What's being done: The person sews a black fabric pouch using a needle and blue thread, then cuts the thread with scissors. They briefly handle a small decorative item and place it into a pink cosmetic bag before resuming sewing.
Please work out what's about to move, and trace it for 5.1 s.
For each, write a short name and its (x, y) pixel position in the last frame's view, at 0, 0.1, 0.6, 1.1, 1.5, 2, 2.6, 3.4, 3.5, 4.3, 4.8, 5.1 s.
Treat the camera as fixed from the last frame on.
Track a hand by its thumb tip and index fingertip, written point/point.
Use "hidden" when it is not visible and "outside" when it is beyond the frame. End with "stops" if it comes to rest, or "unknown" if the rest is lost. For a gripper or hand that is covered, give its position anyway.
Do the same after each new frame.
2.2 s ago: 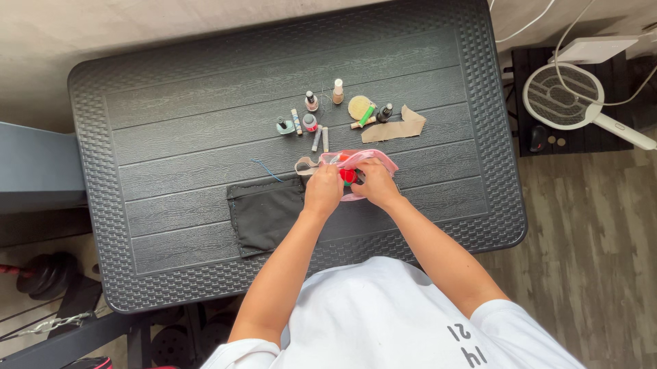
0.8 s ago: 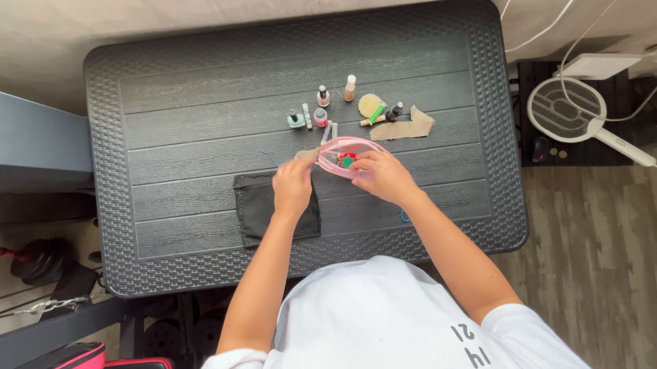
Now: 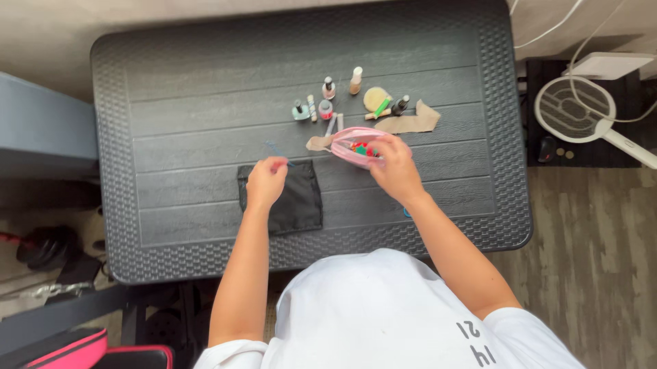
black fabric pouch: (285, 199) (285, 199) (279, 198) (300, 195) (297, 196) (298, 195) (322, 212) (290, 182) (261, 182) (278, 196) (278, 196) (273, 190)
small blue-handled scissors: (406, 212) (406, 212) (411, 199) (412, 202) (405, 203) (392, 207) (380, 194) (357, 168) (355, 173) (352, 247) (339, 229) (349, 219)
left hand: (284, 168)/(283, 163) (274, 190)/(268, 179) (324, 227)/(315, 204) (314, 215)/(316, 199) (339, 228)/(334, 203) (336, 223)/(332, 204) (299, 196)/(310, 187) (274, 205)/(272, 187) (283, 214)/(281, 193) (342, 239)/(346, 238) (335, 219)/(338, 217) (323, 208)/(325, 196)
right hand: (371, 166)/(369, 150) (373, 163)/(373, 144) (410, 207)/(419, 202) (411, 214)/(423, 214) (411, 215)/(419, 213) (398, 220)/(401, 218) (373, 205)/(374, 196) (343, 174)/(346, 161) (345, 188)/(348, 168) (358, 263)/(347, 250) (344, 243)/(340, 235) (352, 238)/(349, 231)

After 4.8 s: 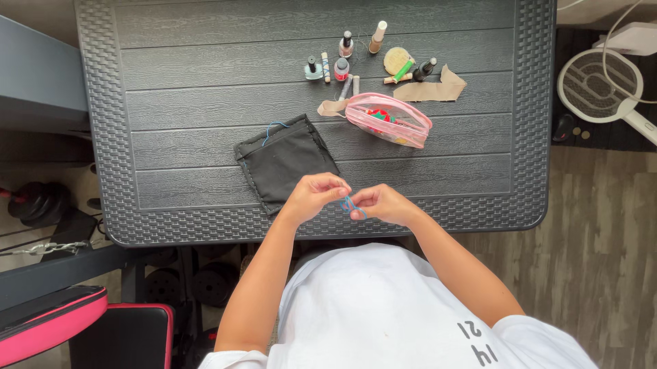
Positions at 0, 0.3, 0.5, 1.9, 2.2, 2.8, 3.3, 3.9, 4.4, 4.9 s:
black fabric pouch: (285, 163) (280, 158) (287, 167) (314, 203) stops
small blue-handled scissors: (349, 203) (357, 193) (364, 184) (363, 173) (359, 174) (355, 171) (355, 171) (349, 171) stops
left hand: (346, 192)/(348, 190) (332, 180)/(334, 167) (303, 179)/(305, 136) (338, 169)/(340, 165) stops
right hand: (352, 217)/(348, 209) (360, 212)/(356, 204) (361, 198)/(362, 198) (377, 188)/(385, 170) (370, 187)/(377, 169) (367, 182)/(374, 166) (369, 180)/(374, 169) (361, 182)/(369, 167) (359, 183)/(369, 167) (356, 183)/(367, 167)

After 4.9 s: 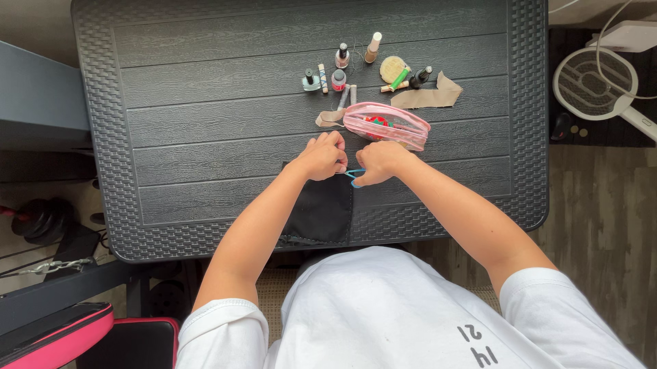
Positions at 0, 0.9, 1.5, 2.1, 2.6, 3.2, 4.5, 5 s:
black fabric pouch: (320, 207) (320, 198) (306, 206) (307, 174) (309, 174) (324, 182) (331, 170) (331, 171)
small blue-handled scissors: (350, 174) (359, 173) (385, 196) (396, 180) (393, 169) (362, 191) (325, 241) (319, 228)
left hand: (342, 172)/(342, 169) (313, 172)/(282, 138) (307, 198)/(307, 184) (354, 168)/(358, 158) (347, 165)/(335, 159) (298, 204)/(300, 192) (309, 216)/(305, 196) (306, 217)/(302, 197)
right hand: (360, 185)/(371, 169) (368, 184)/(377, 172) (402, 208)/(403, 198) (397, 184)/(398, 191) (388, 178)/(391, 180) (360, 205)/(365, 202) (329, 249)/(335, 256) (319, 234)/(324, 243)

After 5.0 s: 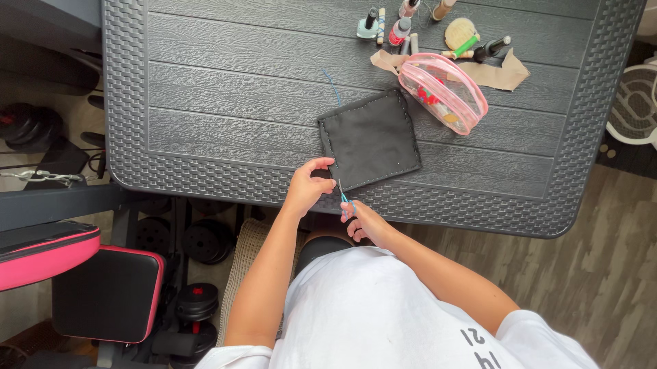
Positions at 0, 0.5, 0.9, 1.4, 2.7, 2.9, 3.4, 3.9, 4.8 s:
black fabric pouch: (370, 140) (366, 140) (366, 141) (363, 145) (359, 143) stops
small blue-handled scissors: (344, 198) (341, 198) (342, 201) (339, 195) (336, 189) (335, 192) (334, 188) (333, 186) (333, 192)
left hand: (333, 184)/(332, 161) (332, 179)/(330, 162) (330, 178)/(330, 159) (328, 182)/(326, 161) (328, 186)/(322, 159) (326, 183)/(319, 159) (327, 183)/(320, 159) (329, 188)/(321, 161) (325, 172)/(299, 157)
right hand: (344, 204)/(345, 214) (342, 204)/(346, 217) (346, 206)/(346, 219) (341, 201)/(342, 212) (336, 194)/(345, 208) (332, 199)/(343, 212) (331, 194)/(342, 208) (331, 189)/(340, 205) (328, 197)/(343, 208)

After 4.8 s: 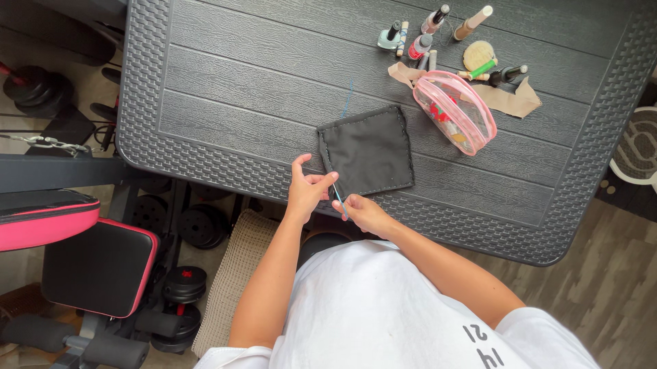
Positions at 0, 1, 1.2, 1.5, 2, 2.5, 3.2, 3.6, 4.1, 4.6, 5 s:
small blue-handled scissors: (339, 198) (343, 197) (353, 202) (359, 163) (376, 164) (348, 199) (344, 194) (342, 194) (342, 191) stops
left hand: (333, 176)/(309, 158) (331, 186)/(329, 175) (328, 186)/(329, 173) (323, 191)/(326, 174) (335, 189)/(337, 170) (337, 181)/(338, 168) (334, 186)/(331, 168) stops
right hand: (333, 202)/(346, 214) (345, 195)/(350, 214) (365, 197)/(363, 218) (364, 174)/(361, 179) (373, 178)/(373, 179) (348, 203)/(355, 219) (345, 195)/(349, 215) (340, 196)/(345, 213) (339, 190)/(345, 210) stops

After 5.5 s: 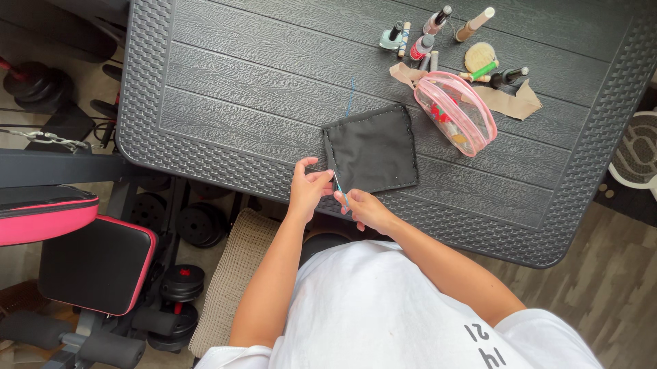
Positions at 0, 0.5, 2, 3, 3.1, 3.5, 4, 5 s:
small blue-handled scissors: (342, 193) (342, 190) (339, 188) (335, 193) (336, 192) (357, 202) (378, 154) (337, 193)
left hand: (330, 173)/(316, 160) (332, 177)/(316, 156) (330, 180)/(317, 159) (323, 173)/(322, 163) (323, 167)/(322, 166) (327, 162)/(333, 152) (325, 155)/(317, 134) (323, 177)/(334, 158)
right hand: (336, 192)/(344, 207) (338, 188)/(344, 204) (333, 187)/(344, 203) (328, 198)/(345, 206) (330, 201)/(347, 208) (358, 221)/(351, 212) (372, 163)/(374, 155) (338, 198)/(342, 208)

